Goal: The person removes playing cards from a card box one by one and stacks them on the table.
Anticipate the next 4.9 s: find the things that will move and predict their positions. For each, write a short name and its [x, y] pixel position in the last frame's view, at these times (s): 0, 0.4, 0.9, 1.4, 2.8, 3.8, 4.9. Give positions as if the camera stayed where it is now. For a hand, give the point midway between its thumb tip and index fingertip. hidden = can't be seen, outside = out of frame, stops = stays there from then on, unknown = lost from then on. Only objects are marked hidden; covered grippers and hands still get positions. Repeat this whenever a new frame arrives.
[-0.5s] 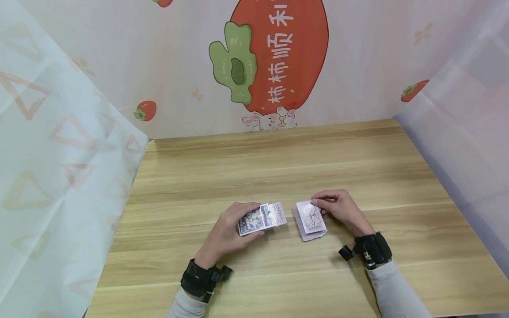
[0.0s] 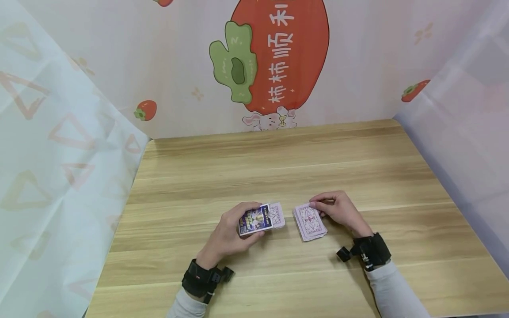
purple playing card box: [255, 220] [257, 220] [259, 222] [262, 225] [264, 230] [259, 225] [260, 225]
pink-backed playing card: [275, 214] [275, 215] hidden hidden [283, 226] [289, 215] [311, 217]
left hand: [258, 222] [260, 223] [262, 225] [264, 228] [267, 233] [263, 228] [264, 227]
right hand: [308, 205] [307, 207] [307, 207] [291, 211] [282, 226] [299, 213] [310, 203]

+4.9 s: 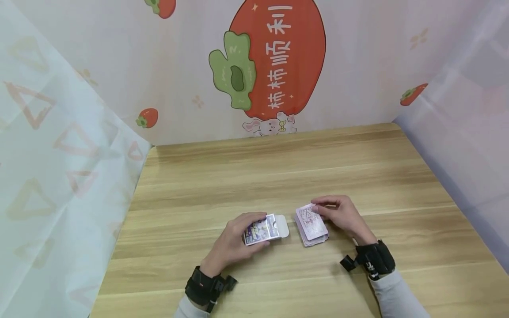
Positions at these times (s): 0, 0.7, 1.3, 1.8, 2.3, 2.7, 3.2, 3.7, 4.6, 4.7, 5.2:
purple playing card box: [260, 230] [260, 230] [261, 230] [261, 229] [261, 231] [262, 232] [265, 236] [266, 239] [264, 237] [264, 237] [261, 233]
left hand: [264, 232] [263, 232] [263, 231] [264, 232] [264, 233] [264, 234] [268, 240] [269, 242] [268, 240] [267, 239] [265, 236]
right hand: [310, 208] [309, 211] [309, 212] [310, 214] [308, 214] [302, 213] [281, 232] [278, 236] [279, 234] [279, 233] [288, 227]

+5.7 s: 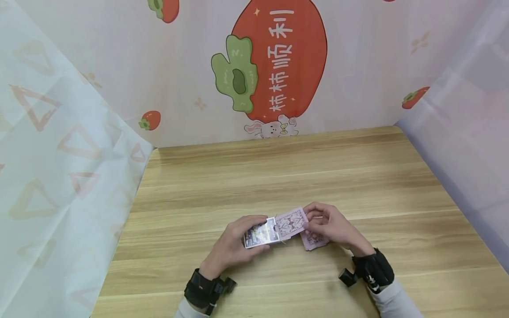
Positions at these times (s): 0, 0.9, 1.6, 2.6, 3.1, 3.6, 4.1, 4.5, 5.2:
pink-backed playing card: [291, 223] [315, 223] [312, 228] [311, 229] [311, 234] stops
pink-backed playing card: hidden [283, 228] [282, 228] [282, 227] [282, 228] [283, 229] [283, 230] [284, 229] [288, 217]
right hand: [300, 223] [313, 209] [309, 214] [307, 215] [308, 215] [295, 218] [284, 230] [284, 233] [300, 217]

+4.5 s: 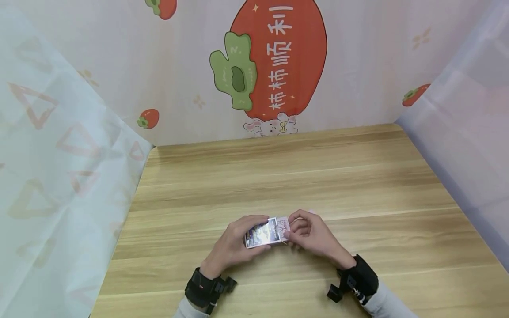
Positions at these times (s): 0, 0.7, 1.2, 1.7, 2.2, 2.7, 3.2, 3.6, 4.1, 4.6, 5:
pink-backed playing card: [283, 228] [288, 216] [305, 213] [319, 220] [312, 226] [312, 228] [311, 229] [311, 235] stops
left hand: [266, 236] [260, 228] [258, 227] [260, 228] [261, 228] [260, 228] [261, 229] [261, 229] [262, 231] [266, 240] [269, 244]
right hand: [283, 232] [299, 216] [312, 207] [315, 206] [310, 211] [308, 213] [307, 214] [309, 214] [309, 216] [297, 219] [283, 237]

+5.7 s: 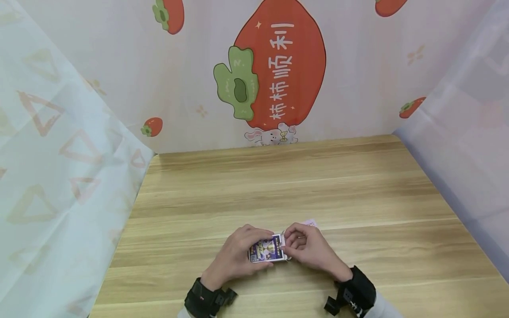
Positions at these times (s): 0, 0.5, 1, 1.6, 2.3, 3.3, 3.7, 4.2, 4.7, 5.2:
pink-backed playing card: hidden [286, 244] [292, 238] [307, 233] [318, 228] [312, 235] stops
right hand: [280, 248] [285, 245] [293, 237] [308, 223] [314, 215] [310, 223] [309, 224] [309, 224] [282, 240] [277, 246]

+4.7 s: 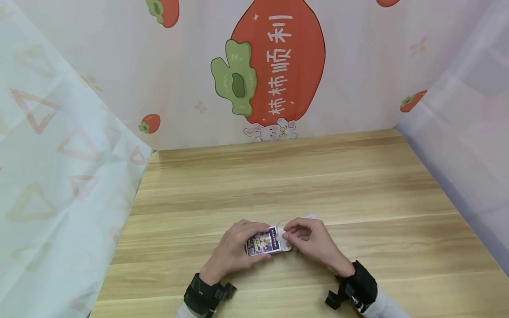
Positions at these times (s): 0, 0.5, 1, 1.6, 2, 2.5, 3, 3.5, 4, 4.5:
pink-backed playing card: hidden hidden hidden [282, 238] [286, 233] [290, 227] [305, 226] [311, 226] [310, 231] [311, 231]
right hand: [282, 236] [276, 242] [278, 245] [282, 239] [289, 233] [300, 226] [307, 215] [311, 213] [310, 216] [311, 217]

